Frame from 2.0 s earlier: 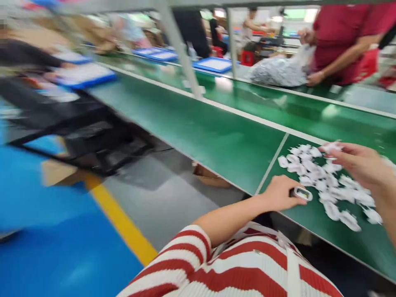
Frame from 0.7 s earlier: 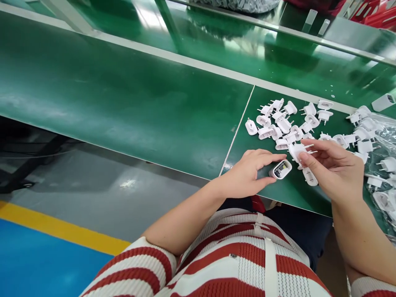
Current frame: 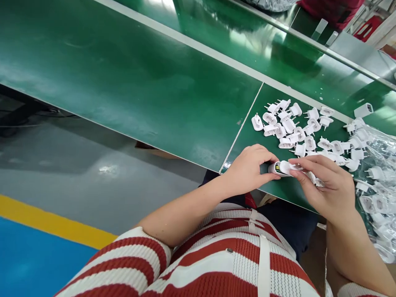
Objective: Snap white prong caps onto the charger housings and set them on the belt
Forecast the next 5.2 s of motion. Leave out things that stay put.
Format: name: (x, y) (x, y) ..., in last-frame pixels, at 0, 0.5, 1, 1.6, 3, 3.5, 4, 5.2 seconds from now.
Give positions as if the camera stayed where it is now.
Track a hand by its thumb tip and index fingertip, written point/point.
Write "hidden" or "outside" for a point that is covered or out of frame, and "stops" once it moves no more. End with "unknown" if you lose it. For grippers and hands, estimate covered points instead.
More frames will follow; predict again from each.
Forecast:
white charger housing: (277, 168) (258, 163) (246, 150) (293, 167) (276, 17) (276, 17) (276, 17) hidden
white two-prong cap: (287, 167) (251, 158) hidden (305, 167) (277, 4) (277, 4) (277, 4) hidden
white charger housing: (363, 111) (363, 111) (363, 111) (363, 111) (308, 80) (307, 140) (290, 152) (279, 157)
white two-prong cap: hidden hidden hidden hidden (350, 110) (329, 128) (324, 135) (287, 155)
left hand: (281, 178)/(279, 167) (282, 177)/(278, 169) (282, 177)/(277, 171) (282, 180)/(286, 165) (312, 89)/(307, 86) (289, 162)/(295, 153) (284, 167)/(292, 153) (283, 165)/(288, 161)
right hand: (294, 170)/(289, 164) (291, 168)/(285, 164) (293, 171)/(280, 164) (289, 171)/(292, 150) (365, 96)/(348, 109) (333, 128)/(335, 121) (336, 140)/(337, 135) (296, 162)/(286, 152)

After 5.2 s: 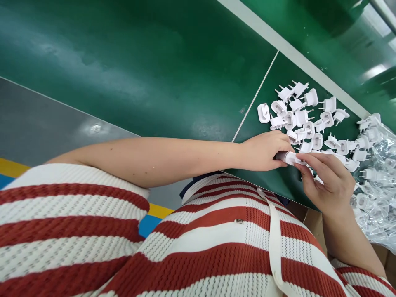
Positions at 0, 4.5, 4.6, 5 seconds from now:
white charger housing: (283, 157) outside stops
white charger housing: hidden (176, 2) (205, 36) (261, 123)
white charger housing: hidden (186, 18) (210, 51) (257, 137)
white charger housing: hidden (196, 36) (216, 66) (249, 151)
white two-prong cap: hidden hidden (338, 140) (289, 151)
left hand: (286, 165)/(291, 161) (206, 54)/outside (223, 78)/(211, 20) (250, 159)/(279, 115)

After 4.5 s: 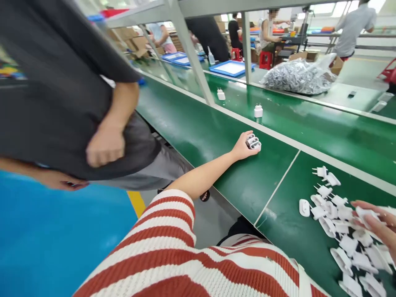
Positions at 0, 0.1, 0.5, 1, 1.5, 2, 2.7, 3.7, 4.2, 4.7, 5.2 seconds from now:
white charger housing: (251, 138) (260, 147) (296, 197) (326, 209) (319, 206) (311, 200) (290, 193) (288, 192) (297, 195) (320, 196) (298, 124)
white charger housing: (253, 142) (261, 152) (285, 203) (315, 221) (316, 227) stops
white charger housing: (256, 146) (263, 157) (280, 213) (309, 232) (308, 235) stops
white two-prong cap: hidden (376, 219) (328, 225) (350, 210) (342, 210) (324, 201) (290, 191) (288, 189) (301, 196) (324, 199) (303, 124)
left hand: (259, 152)/(255, 133) (266, 163)/(263, 141) (280, 220)/(299, 188) (302, 231)/(325, 197) (307, 213)/(322, 197) (310, 210)/(316, 198) (312, 209)/(316, 204) (314, 208)/(316, 206) (312, 211)/(323, 205) (313, 224)/(331, 215) (301, 126)/(301, 123)

